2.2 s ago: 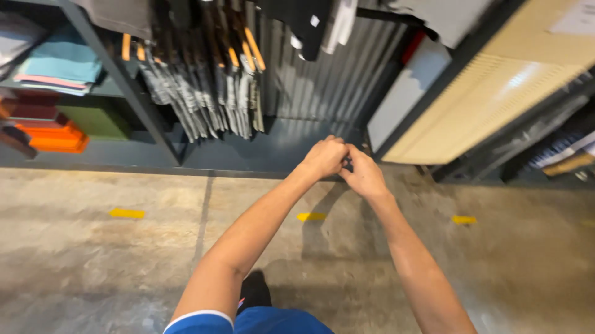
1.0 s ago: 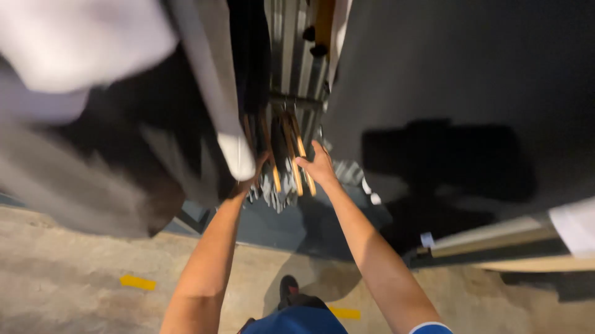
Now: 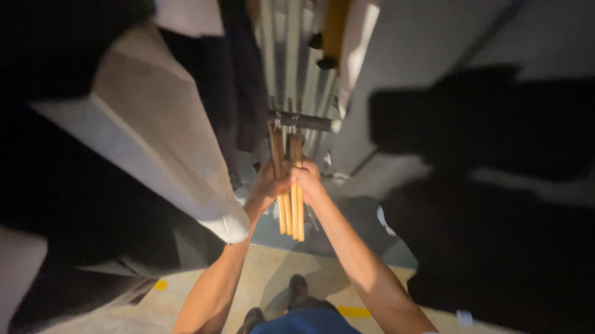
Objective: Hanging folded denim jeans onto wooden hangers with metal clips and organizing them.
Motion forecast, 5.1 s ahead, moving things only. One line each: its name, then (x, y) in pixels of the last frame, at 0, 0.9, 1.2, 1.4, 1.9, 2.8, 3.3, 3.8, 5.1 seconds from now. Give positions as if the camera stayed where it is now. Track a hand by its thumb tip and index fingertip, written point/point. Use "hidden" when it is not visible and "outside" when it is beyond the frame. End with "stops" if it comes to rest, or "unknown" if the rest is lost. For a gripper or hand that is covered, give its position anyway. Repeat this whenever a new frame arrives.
stack of light-wash folded jeans: (277, 209) (317, 251) (398, 292) outside outside outside outside outside outside
wooden clip hanger: (280, 190) (347, 209) (372, 239) (417, 275) outside outside outside outside outside
wooden clip hanger: (287, 190) (353, 216) (385, 270) outside outside outside outside outside outside
wooden clip hanger: (295, 190) (367, 224) (394, 282) outside outside outside outside outside outside
wooden clip hanger: (300, 190) (372, 228) (393, 279) outside outside outside outside outside outside
left hand: (293, 179)/(287, 161) (353, 235)/(362, 218) (356, 267)/(372, 256) (387, 296)/(408, 288) outside outside outside outside outside
right hand: (286, 164)/(285, 162) (354, 216)/(356, 210) (366, 247)/(374, 245) (400, 276)/(410, 275) outside outside outside outside outside

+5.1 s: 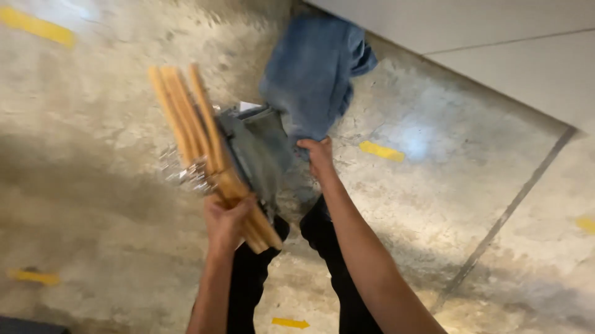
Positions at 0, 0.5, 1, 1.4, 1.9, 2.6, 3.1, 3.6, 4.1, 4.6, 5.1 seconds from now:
stack of light-wash folded jeans: (256, 153) (238, 179) (24, 213) outside (150, 259) outside outside outside outside hidden hidden
blue folded BOSS jeans: (314, 79) (297, 190) (231, 177) outside outside stops
wooden clip hanger: (198, 169) (191, 198) outside hidden hidden outside outside outside hidden hidden hidden
wooden clip hanger: (206, 165) (199, 194) outside hidden hidden outside outside outside hidden hidden hidden
wooden clip hanger: (214, 162) (206, 189) outside hidden hidden outside outside outside hidden hidden hidden
wooden clip hanger: (222, 160) (214, 185) outside hidden hidden outside outside outside hidden hidden hidden
left hand: (250, 200)/(241, 191) (247, 223)/(225, 206) (93, 325)/(30, 268) unknown
right hand: (300, 140)/(305, 133) (293, 225)/(301, 197) outside/(160, 308) unknown

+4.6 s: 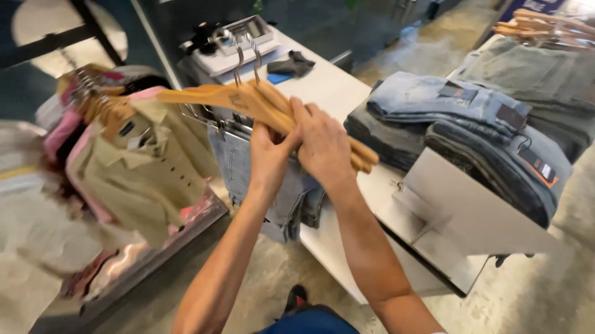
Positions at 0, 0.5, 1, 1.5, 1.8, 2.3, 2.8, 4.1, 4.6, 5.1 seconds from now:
stack of light-wash folded jeans: (260, 181) (279, 43) (283, 56) (294, 87) (282, 88) (282, 88) (282, 88) (282, 88) (282, 88) (285, 108)
wooden clip hanger: (242, 102) outside (340, 14) (347, 53) (345, 50) (346, 63) (342, 54) (230, 35) (236, 32) (236, 32)
wooden clip hanger: (250, 96) hidden hidden hidden hidden hidden (351, 81) stops
left hand: (301, 130)/(286, 109) outside (381, 55)/(373, 54) (381, 97)/(378, 95) (340, 75)/(339, 74) (335, 85)/(335, 88) (348, 67)/(349, 68) (233, 74)/(231, 53) (314, 88)/(324, 75) (310, 89)/(314, 83)
right hand: (304, 136)/(294, 99) outside (370, 51)/(369, 39) (381, 78)/(385, 68) (375, 99)/(384, 99) (381, 103)/(387, 105) (390, 85)/(394, 83) (265, 76)/(270, 66) (339, 105)/(350, 94) (344, 96)/(349, 94)

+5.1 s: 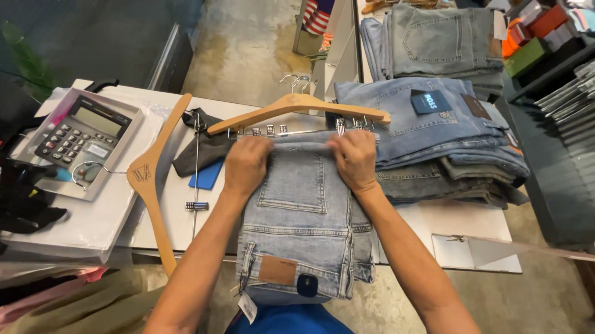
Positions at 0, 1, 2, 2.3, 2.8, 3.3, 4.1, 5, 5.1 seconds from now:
wooden clip hanger: (297, 102) (303, 99) (157, 121) (143, 139) (162, 150) stops
left hand: (272, 153)/(274, 144) (275, 113)/(268, 109) (162, 163)/(144, 143) (164, 175)/(145, 154) (278, 128)/(272, 130) (275, 125)/(271, 125) (276, 141)/(273, 112) (274, 134)/(271, 128) (274, 133)/(270, 127)
right hand: (329, 144)/(334, 138) (344, 102)/(352, 103) (182, 147)/(181, 137) (191, 159)/(190, 148) (350, 123)/(350, 120) (350, 115)/(347, 108) (358, 129)/(359, 100) (354, 131)/(354, 123) (353, 131)/(351, 114)

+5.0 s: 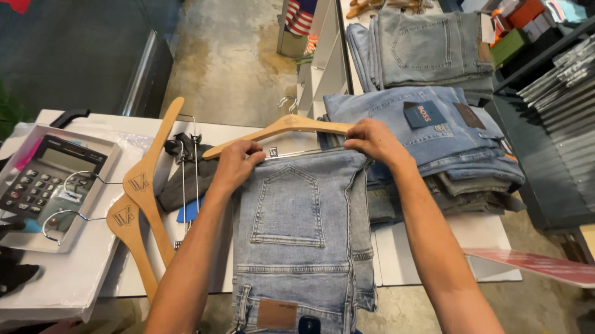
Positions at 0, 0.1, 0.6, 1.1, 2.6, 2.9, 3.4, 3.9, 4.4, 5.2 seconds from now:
wooden clip hanger: (292, 122) (292, 122) (298, 124) (299, 126) (115, 163) (98, 182) (108, 182) stops
wooden clip hanger: hidden hidden hidden hidden (283, 134) (283, 134) (298, 129) (298, 124) (307, 127) (302, 74)
left hand: (262, 154)/(259, 148) (262, 154)/(258, 147) (266, 169)/(260, 156) (265, 162)/(261, 152) (124, 229)/(99, 203) (127, 236)/(97, 214) (276, 140)/(271, 137) (280, 144)/(275, 140) (282, 136)/(276, 138) (277, 109)/(269, 99)
right hand: (347, 148)/(347, 139) (347, 148)/(344, 131) (355, 154)/(354, 144) (354, 145)/(353, 125) (151, 199)/(134, 176) (162, 211)/(147, 190) (343, 133)/(348, 131) (340, 135)/(344, 132) (345, 123)/(349, 120) (321, 122)/(329, 104)

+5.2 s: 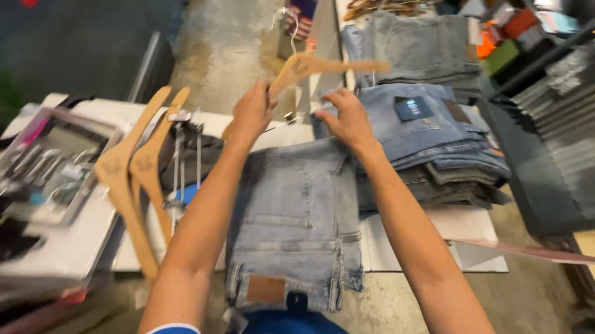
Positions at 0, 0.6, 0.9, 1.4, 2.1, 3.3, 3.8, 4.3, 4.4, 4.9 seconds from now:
wooden clip hanger: (299, 67) (121, 157) (117, 180) (170, 212) hidden hidden hidden hidden hidden hidden
left hand: (275, 102)/(268, 92) (150, 201)/(125, 177) (150, 218)/(133, 197) (308, 202)/(316, 181) (492, 304)/(514, 297) outside outside outside outside outside
right hand: (317, 114)/(325, 97) (159, 187)/(152, 145) (171, 200)/(164, 164) (317, 198)/(315, 163) (487, 308)/(504, 279) outside outside outside outside (590, 87)/outside

